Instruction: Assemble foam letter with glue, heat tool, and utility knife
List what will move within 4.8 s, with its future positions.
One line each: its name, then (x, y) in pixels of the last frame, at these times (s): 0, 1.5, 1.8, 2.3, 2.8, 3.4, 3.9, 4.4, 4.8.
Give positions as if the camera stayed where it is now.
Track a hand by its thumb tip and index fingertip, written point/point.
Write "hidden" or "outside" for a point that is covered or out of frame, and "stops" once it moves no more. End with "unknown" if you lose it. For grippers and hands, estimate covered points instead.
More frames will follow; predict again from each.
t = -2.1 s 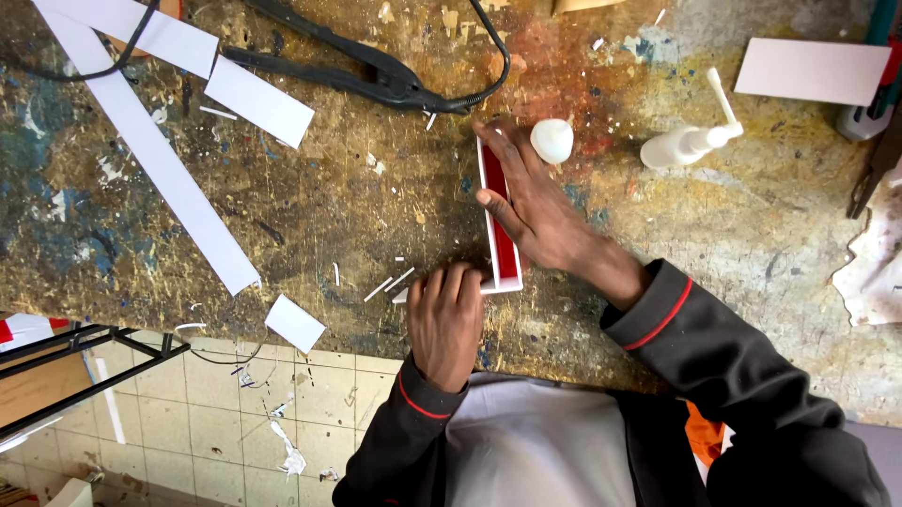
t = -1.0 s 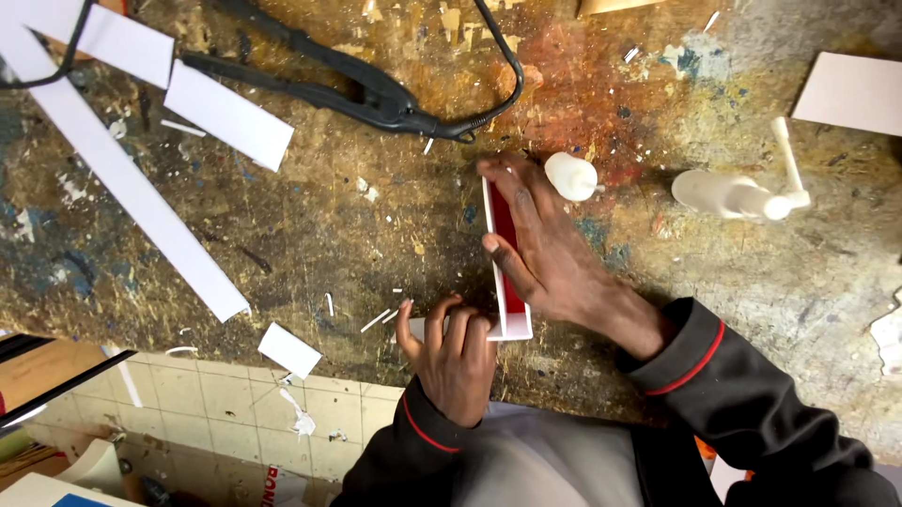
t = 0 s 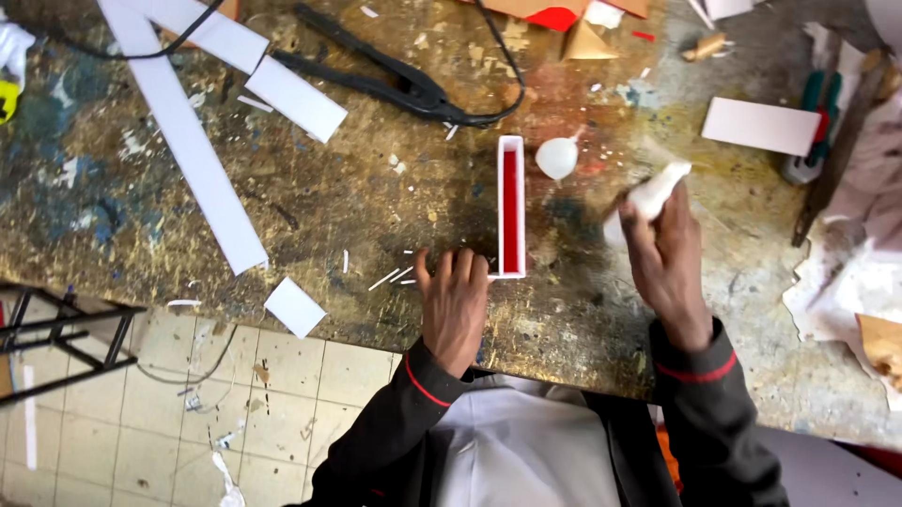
white and red foam letter: (510, 208) (519, 192) stops
white spray bottle with long nozzle: (645, 199) (683, 131) (654, 136) (646, 138) stops
left hand: (480, 279)/(479, 272) (512, 270)/(501, 261) (534, 275)/(508, 242) (510, 283)/(519, 288) (553, 356)/(540, 363) (513, 307)/(494, 261) (676, 430)/(673, 432) unknown
right hand: (621, 205)/(633, 195) (643, 143)/(679, 112) (615, 143)/(661, 112) (696, 176)/(743, 148) (542, 429)/(530, 353) (564, 290)/(568, 275) (540, 262)/(554, 242) (551, 262)/(561, 246) (543, 241)/(557, 196)

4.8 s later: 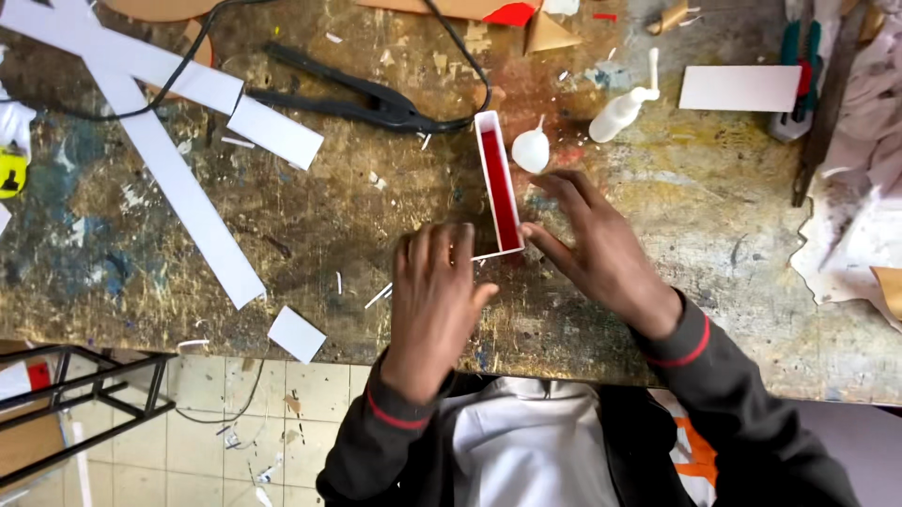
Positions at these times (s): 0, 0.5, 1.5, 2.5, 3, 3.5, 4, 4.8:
white and red foam letter: (498, 184) (499, 182) (504, 184) (511, 215) (466, 228) (464, 234) (457, 224) (442, 245)
left hand: (502, 288)/(478, 230) (493, 259)/(492, 243) (488, 283)/(476, 235) (525, 231)/(513, 169) (503, 226)/(485, 188) (496, 219)/(479, 204) (494, 210)/(473, 191) (452, 229)/(428, 198)
right hand: (523, 228)/(532, 180) (514, 197)/(509, 160) (518, 201)/(520, 173) (548, 207)/(528, 193) (593, 232)/(583, 227) (602, 222)/(595, 219) (604, 211)/(595, 207) (571, 242)/(571, 237)

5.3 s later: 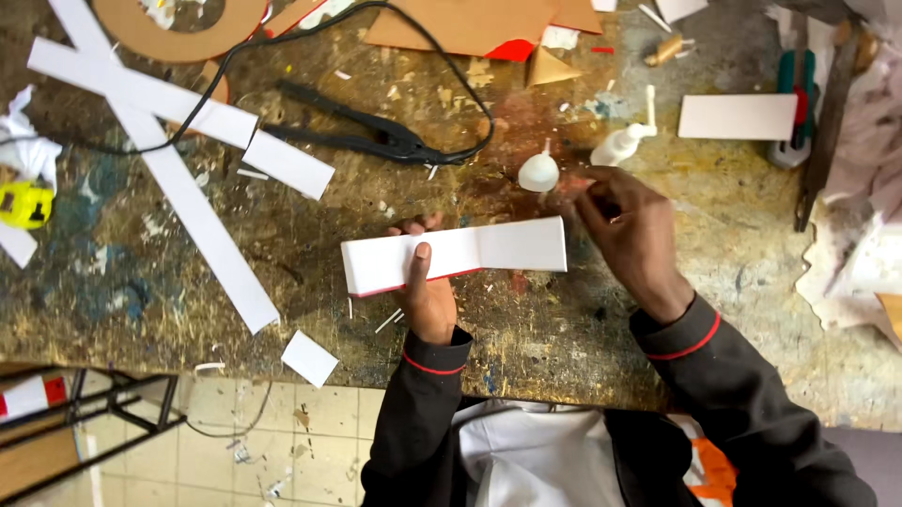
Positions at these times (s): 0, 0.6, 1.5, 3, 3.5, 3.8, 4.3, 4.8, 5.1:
white and red foam letter: (417, 259) (463, 323) (452, 302) (450, 302) (452, 304) (454, 303) (418, 286) (411, 282) (418, 274)
white spray bottle with long nozzle: (617, 146) (617, 146) (617, 146) (617, 146) (617, 146) (617, 146) (617, 146) (644, 164) (571, 262)
translucent glue squeeze bottle: (538, 172) (580, 207) (602, 282) (615, 268) (593, 267) (659, 256) (533, 175) stops
left hand: (428, 245)/(396, 229) (484, 356)/(467, 349) (477, 319)/(464, 315) (459, 308)/(461, 315) (473, 328)/(473, 308) (469, 315)/(471, 307) (427, 296)/(403, 282) (403, 303)/(405, 287) (414, 298)/(409, 281)
right hand: (567, 196)/(580, 176) (576, 209)/(584, 185) (581, 285)/(597, 249) (595, 273)/(611, 237) (568, 275)/(582, 239) (637, 262)/(661, 218) (553, 198)/(566, 171) (617, 167)/(615, 167) (529, 273)/(564, 270)

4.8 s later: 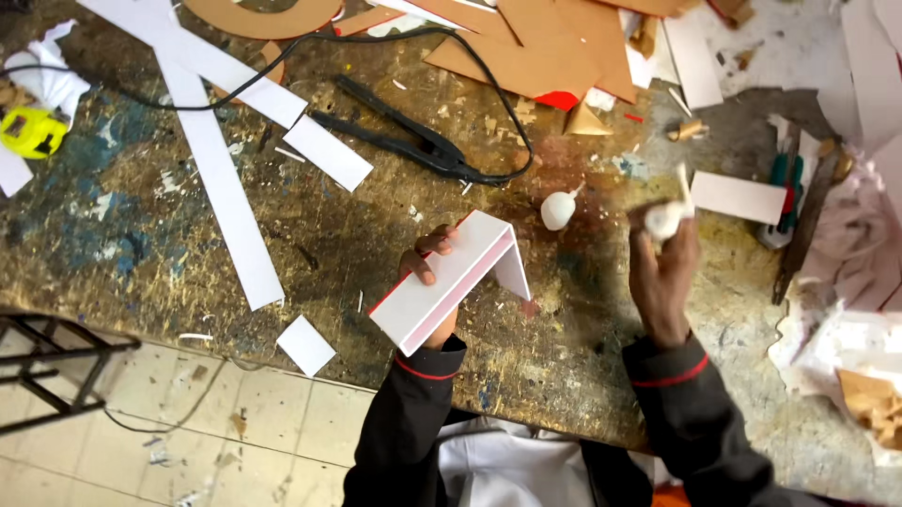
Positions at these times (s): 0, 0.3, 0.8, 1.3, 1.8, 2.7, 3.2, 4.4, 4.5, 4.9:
white and red foam letter: (444, 282) (447, 277) (456, 290) (450, 279) (415, 268) (400, 258) (414, 278) (468, 237) (466, 241) (486, 283)
white spray bottle with long nozzle: (664, 220) (592, 291) (558, 287) (584, 283) (658, 230) (661, 241) (653, 245) stops
left hand: (433, 300)/(435, 286) (440, 298)/(436, 282) (452, 311)/(447, 293) (452, 298)/(439, 279) (424, 288)/(413, 268) (395, 264)/(400, 252) (408, 297)/(409, 279) (479, 251)/(449, 218) (481, 256)/(453, 225) (470, 291)/(497, 280)
right hand: (641, 217)/(640, 217) (555, 294)/(584, 299) (521, 276)/(556, 290) (565, 287)/(568, 287) (628, 238)/(643, 226) (633, 259)/(685, 217) (630, 263)/(689, 214) (618, 256)/(669, 212) (617, 255)/(668, 211) (616, 253)/(664, 224)

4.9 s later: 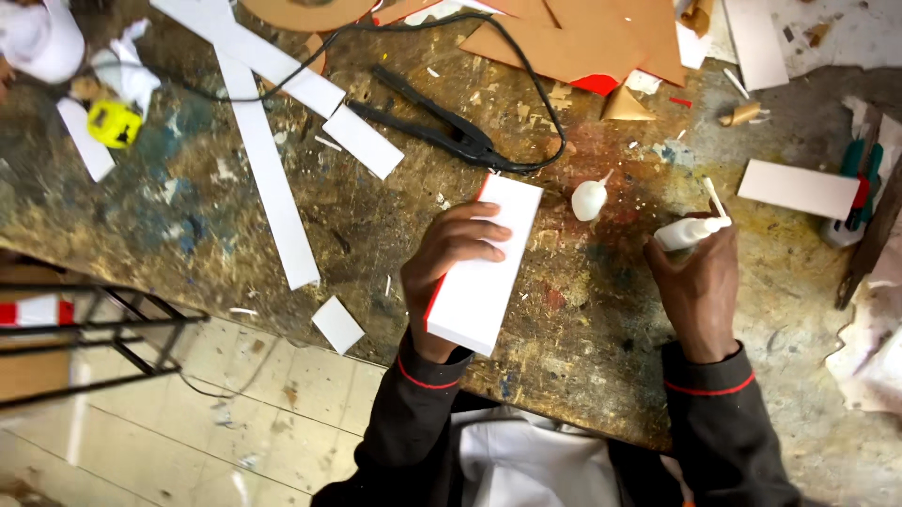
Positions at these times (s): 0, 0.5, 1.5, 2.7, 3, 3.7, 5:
white and red foam letter: (486, 263) (505, 267) (513, 230) (485, 267) (508, 275) (509, 291) (497, 308)
white spray bottle with long nozzle: (685, 234) (710, 245) (685, 238) stops
teal and red utility knife: (855, 189) (855, 189) (855, 189) (860, 336) (574, 340) (551, 315) (557, 331)
left hand: (466, 270)/(501, 262) (500, 270)/(505, 267) (518, 242)/(492, 215) (498, 296)/(486, 241) (525, 315)/(494, 258) (534, 305)/(524, 267) (498, 298)/(498, 272)
right hand: (647, 243)/(702, 212) (667, 252)/(735, 214) (656, 249)/(691, 231) (781, 348)/(817, 339) (576, 353)/(577, 329) (561, 329)/(561, 295) (562, 345)/(564, 341)

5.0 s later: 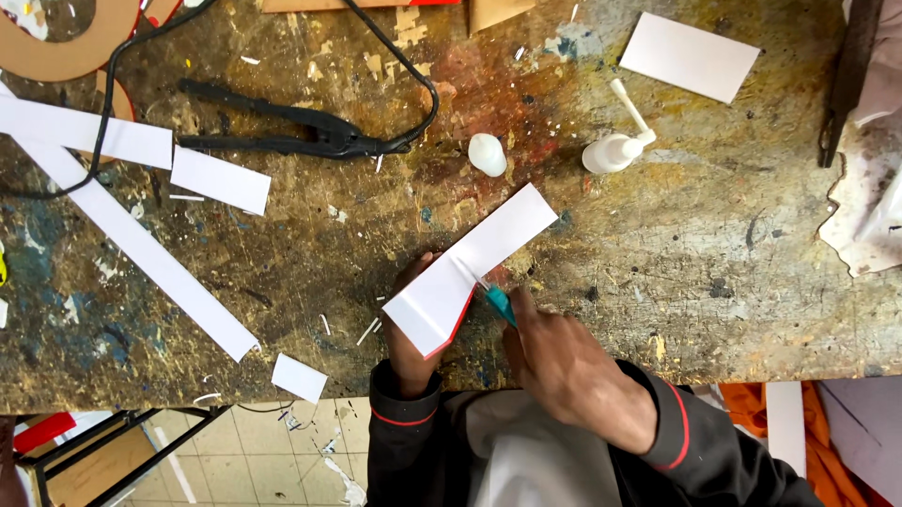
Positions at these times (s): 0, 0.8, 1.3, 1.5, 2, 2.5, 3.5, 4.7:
white and red foam letter: (435, 300) (436, 299) (432, 293) (426, 287) (425, 289) (431, 296) (433, 289) (396, 297)
teal and red utility knife: (502, 306) (504, 306) (514, 327) (522, 345) (488, 300) (482, 293) (517, 323) (559, 316)
left hand: (432, 290)/(423, 260) (454, 296)/(422, 259) (464, 296)/(420, 260) (462, 297)/(419, 258) (467, 297)/(420, 263) (461, 301)/(417, 258) (466, 297)/(427, 260) (436, 338)/(431, 270)
right hand: (503, 333)/(506, 325) (506, 338)/(501, 312) (519, 356)/(524, 317) (524, 361)/(523, 336) (493, 313)/(492, 294) (496, 319)/(490, 289) (525, 352)/(526, 314) (536, 291)/(538, 281)

